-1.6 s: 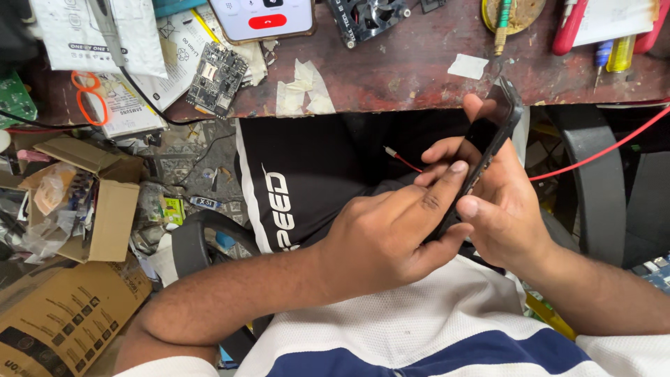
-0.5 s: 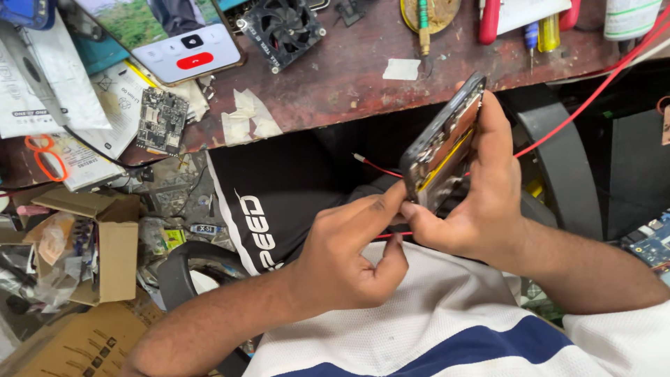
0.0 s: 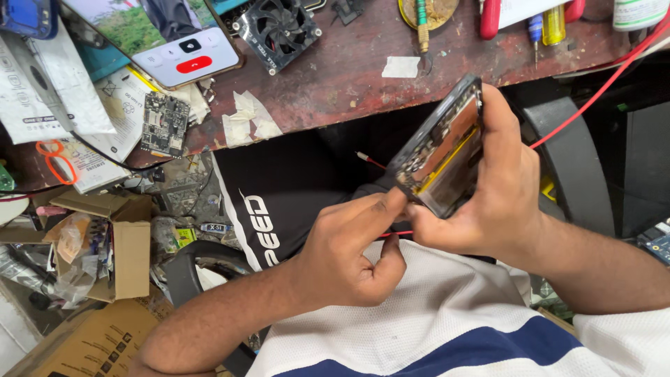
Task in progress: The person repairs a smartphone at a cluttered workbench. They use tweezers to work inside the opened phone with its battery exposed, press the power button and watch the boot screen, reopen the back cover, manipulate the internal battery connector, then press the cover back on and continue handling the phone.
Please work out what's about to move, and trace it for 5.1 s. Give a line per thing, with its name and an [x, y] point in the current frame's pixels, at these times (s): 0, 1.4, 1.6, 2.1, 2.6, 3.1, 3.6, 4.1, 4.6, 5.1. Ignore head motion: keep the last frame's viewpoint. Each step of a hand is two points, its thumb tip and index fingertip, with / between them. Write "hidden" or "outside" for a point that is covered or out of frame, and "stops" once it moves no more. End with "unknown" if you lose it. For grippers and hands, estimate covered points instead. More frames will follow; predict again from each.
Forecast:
black smartphone with open back: [440, 149] [463, 180] [466, 181] [465, 184] [457, 187] [464, 183] [463, 185] [458, 188] [461, 175] [432, 190]
left hand: [386, 242]/[408, 181] [384, 213]/[401, 182] [380, 210]/[395, 179] [353, 196]/[378, 170] [350, 184]/[363, 156] [350, 185]/[337, 176] [356, 177]/[339, 165] [342, 168]/[326, 158] [331, 162]/[327, 154] [326, 163]/[314, 159]
right hand: [411, 201]/[481, 82] [551, 187]/[384, 158] [553, 186]/[386, 156] [552, 189]/[385, 158] [541, 192]/[377, 162] [549, 191]/[384, 157] [539, 200]/[399, 179] [564, 196]/[386, 164] [569, 190]/[383, 153] [513, 226]/[368, 163]

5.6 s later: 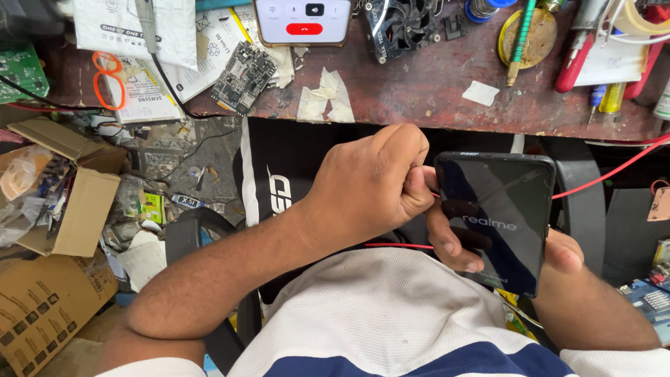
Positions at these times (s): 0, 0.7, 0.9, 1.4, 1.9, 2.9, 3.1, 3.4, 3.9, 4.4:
black smartphone with open back: [495, 218] [543, 213] [531, 217] [493, 226] [493, 227] [529, 234] [519, 238] [506, 242] [499, 234] [497, 236]
left hand: [418, 167]/[411, 158] [440, 178]/[423, 162] [434, 179]/[419, 155] [420, 176]/[420, 153] [416, 178]/[416, 163] [435, 190]/[428, 171] [427, 193]/[431, 175] [419, 201]/[422, 183] [415, 183]/[423, 175] [428, 197]/[422, 183]
right hand: [587, 267]/[429, 180] outside/[464, 178] [667, 266]/[452, 185] [589, 283]/[428, 192] [594, 276]/[435, 207] outside/[467, 211] outside/[473, 217] [630, 297]/[446, 213] [590, 297]/[435, 207] [591, 291]/[450, 233]

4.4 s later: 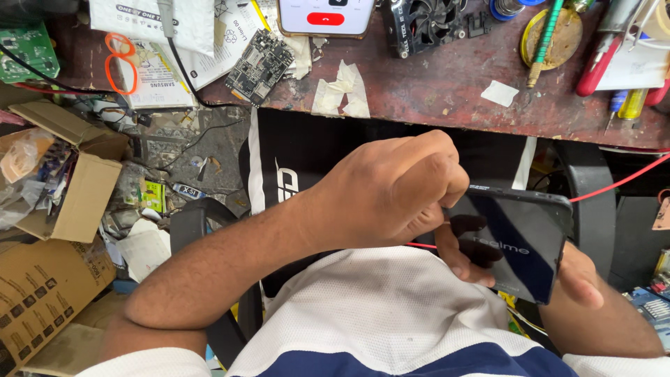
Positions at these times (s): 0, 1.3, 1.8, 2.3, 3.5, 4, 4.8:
black smartphone with open back: [510, 241] [546, 241] [541, 236] [519, 245] [456, 190] [455, 174] [466, 162]
left hand: [447, 200]/[444, 186] [448, 197]/[448, 186] [478, 194]/[469, 182] [464, 271]/[491, 153] [435, 136]/[431, 133] [419, 101]/[432, 108] [413, 100]/[428, 87]
right hand: [605, 300]/[462, 236] outside/[482, 205] [669, 286]/[478, 214] [650, 283]/[456, 204] [494, 228]/[455, 171] [481, 214]/[454, 167] [525, 222]/[445, 162]

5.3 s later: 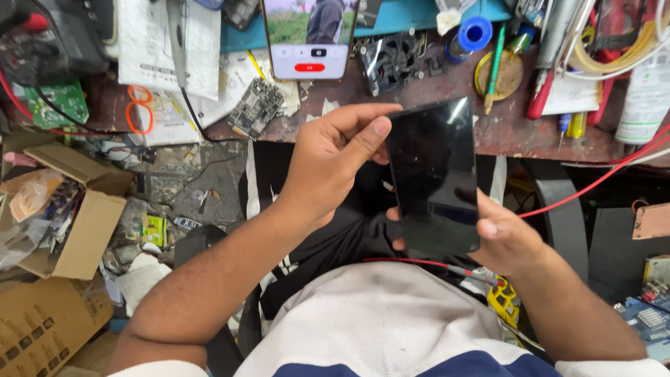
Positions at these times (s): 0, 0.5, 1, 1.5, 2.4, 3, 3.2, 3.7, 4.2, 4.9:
black smartphone with open back: [433, 178] [433, 179] [437, 177] [432, 180] [432, 181] [443, 185] [445, 187] [447, 188] [444, 188] [444, 201]
left hand: [385, 125]/[399, 112] [385, 123]/[398, 111] [385, 128]/[398, 115] [391, 139]/[398, 123] [391, 144]/[402, 128] [403, 188]/[418, 189] [402, 190]/[412, 193] [408, 195]/[408, 201] [408, 200]/[406, 205] [417, 223]/[413, 210]
right hand: [485, 225]/[418, 180] [475, 235]/[419, 179] [474, 220]/[420, 180] [476, 224]/[409, 183] [452, 236]/[421, 183] [450, 220]/[453, 163] [455, 219]/[455, 162] [466, 211]/[461, 160] [468, 213]/[462, 159] [454, 215]/[461, 160]

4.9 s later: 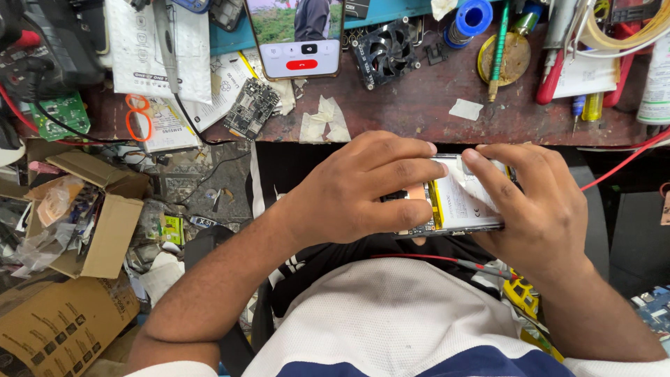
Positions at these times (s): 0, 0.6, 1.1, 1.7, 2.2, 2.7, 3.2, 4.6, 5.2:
black smartphone with open back: [448, 196] [446, 196] [445, 198] [440, 198] [440, 196] [419, 207] [421, 215] [422, 205] [419, 208]
left hand: [420, 220]/[414, 207] [429, 240]/[416, 213] [435, 251]/[420, 218] [433, 247]/[417, 213] [436, 234]/[413, 192] [427, 205]/[399, 177] [431, 213]/[404, 185] [430, 197]/[402, 177] [423, 187]/[398, 169]
right hand: [461, 209]/[465, 152] [463, 208]/[462, 152] [455, 212]/[462, 154] [453, 215]/[450, 155] [435, 227]/[438, 155] [447, 208]/[407, 197] [439, 208]/[405, 198] [438, 200]/[407, 193] [435, 193]/[406, 205]

